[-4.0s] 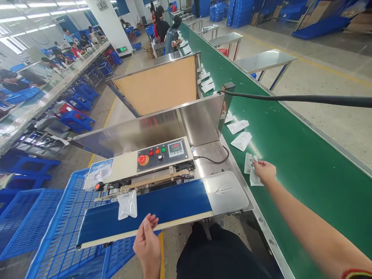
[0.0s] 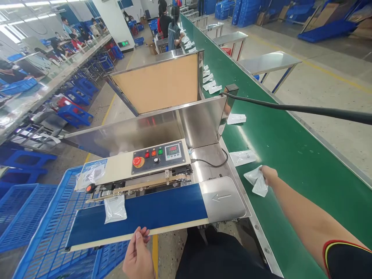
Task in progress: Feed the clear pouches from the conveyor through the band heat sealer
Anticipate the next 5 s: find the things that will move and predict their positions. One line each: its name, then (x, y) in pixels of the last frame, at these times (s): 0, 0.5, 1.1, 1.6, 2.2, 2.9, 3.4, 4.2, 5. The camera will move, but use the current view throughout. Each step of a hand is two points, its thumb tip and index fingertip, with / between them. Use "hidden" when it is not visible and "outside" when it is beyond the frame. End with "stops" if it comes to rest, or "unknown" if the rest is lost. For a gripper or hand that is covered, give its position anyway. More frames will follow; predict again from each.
clear plastic pouch: hidden (258, 183) (254, 186) (242, 274) (216, 228) (223, 222) (227, 219) (194, 209) (191, 190)
clear plastic pouch: hidden (248, 172) (245, 179) hidden (171, 270) outside (178, 222) (33, 266) (33, 266)
clear plastic pouch: (243, 157) (241, 163) (241, 162) (207, 208) (185, 197) (138, 210) (138, 210) (138, 210) hidden
left hand: (139, 230)/(140, 227) (161, 206)/(162, 202) (168, 208)/(170, 204) (203, 195)/(210, 199) (182, 183)/(185, 187) (188, 201)/(197, 197) unknown

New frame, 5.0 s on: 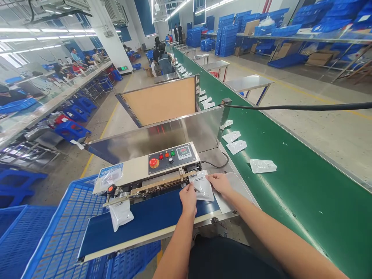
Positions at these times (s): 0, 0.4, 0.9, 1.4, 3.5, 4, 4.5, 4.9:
clear plastic pouch: (202, 186) (179, 194) (179, 194) (179, 194) hidden hidden hidden hidden
clear plastic pouch: (263, 165) (263, 165) (263, 165) hidden (164, 193) (164, 193) (164, 193) hidden
clear plastic pouch: (237, 146) (237, 146) (237, 146) (237, 146) hidden hidden (251, 165) (250, 157)
clear plastic pouch: (231, 136) (231, 136) (231, 136) (231, 136) (231, 136) (245, 157) (248, 162) (244, 155)
clear plastic pouch: (227, 124) (227, 124) (227, 124) (227, 124) (227, 124) (227, 124) (249, 135) (240, 119)
left hand: (195, 180)/(197, 184) (161, 206)/(161, 202) (161, 229)/(164, 226) (209, 195)/(205, 186) (161, 220)/(159, 217) (160, 236)/(160, 235) (159, 243)/(158, 244) (181, 210)/(180, 209)
right hand: (204, 175)/(209, 182) (244, 165)/(244, 170) unknown

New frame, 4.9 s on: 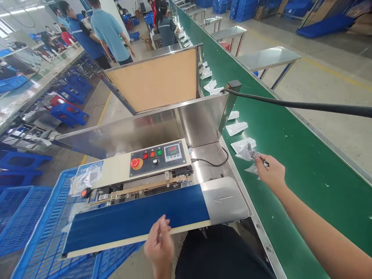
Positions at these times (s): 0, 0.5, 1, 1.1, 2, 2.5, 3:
clear plastic pouch: (253, 169) (246, 239) (236, 233) (228, 222) (230, 236) (229, 221) (213, 230)
clear plastic pouch: (246, 156) (228, 213) (226, 213) (218, 206) (199, 203) (202, 190) (170, 201)
clear plastic pouch: (250, 151) (200, 229) (193, 214) (189, 206) (141, 211) stops
left hand: (164, 220)/(165, 216) (199, 191)/(205, 191) (195, 187)/(198, 189) (190, 186)/(193, 187) (196, 206)/(200, 193) (195, 183)/(196, 195) (167, 201)/(164, 193)
right hand: (255, 156)/(254, 157) (217, 189)/(225, 199) (210, 187)/(221, 191) (201, 183)/(212, 186) (206, 187)/(208, 182) (207, 182)/(214, 187) (192, 193)/(196, 190)

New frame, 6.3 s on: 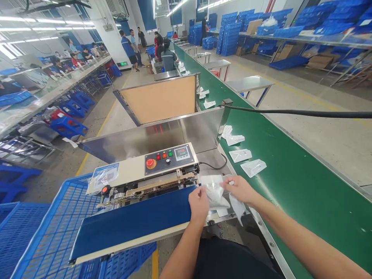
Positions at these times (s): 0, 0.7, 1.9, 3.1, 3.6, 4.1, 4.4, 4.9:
clear plastic pouch: (238, 209) (233, 208) (229, 205) (190, 192) (161, 197) stops
clear plastic pouch: (234, 201) (209, 205) (180, 199) (117, 212) (117, 212) hidden hidden hidden
clear plastic pouch: (214, 190) (177, 196) (177, 196) hidden hidden hidden hidden hidden
clear plastic pouch: (253, 167) (253, 167) (253, 167) (253, 167) (269, 191) (279, 207) (257, 205) (236, 197)
clear plastic pouch: (240, 155) (240, 155) (240, 155) (240, 155) (240, 155) (285, 185) (242, 188) (210, 188)
left hand: (207, 183)/(210, 192) (203, 201)/(199, 197) (186, 200)/(185, 197) (184, 188)/(186, 190) (159, 208)/(160, 206) (180, 202)/(179, 200) (220, 194)/(217, 187) (200, 183)/(203, 192)
right hand: (217, 184)/(225, 188) (204, 179)/(209, 184) (205, 178)/(211, 186) (200, 180)/(203, 187) unknown

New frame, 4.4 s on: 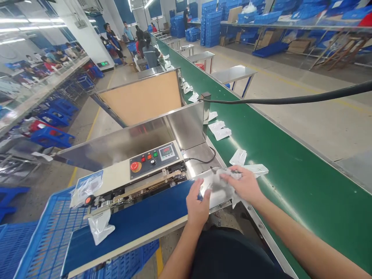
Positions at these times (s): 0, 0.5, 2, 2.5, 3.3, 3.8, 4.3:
clear plastic pouch: (235, 197) (219, 190) (186, 188) (156, 199) (156, 199) (156, 199) hidden
clear plastic pouch: (214, 184) (189, 187) (90, 230) (90, 230) hidden hidden hidden
clear plastic pouch: (256, 170) (256, 170) (256, 170) (246, 178) (221, 198) (216, 199) (192, 196)
clear plastic pouch: (238, 157) (238, 157) (238, 157) (238, 157) (208, 185) (197, 187) (175, 195)
left hand: (205, 189)/(203, 183) (188, 180)/(192, 189) (177, 180)/(181, 185) (142, 210)/(145, 207) (202, 189)/(202, 182) (192, 182)/(195, 188) (168, 191)/(170, 191)
right hand: (223, 174)/(227, 174) (200, 175)/(206, 178) (189, 177)/(194, 182) unknown

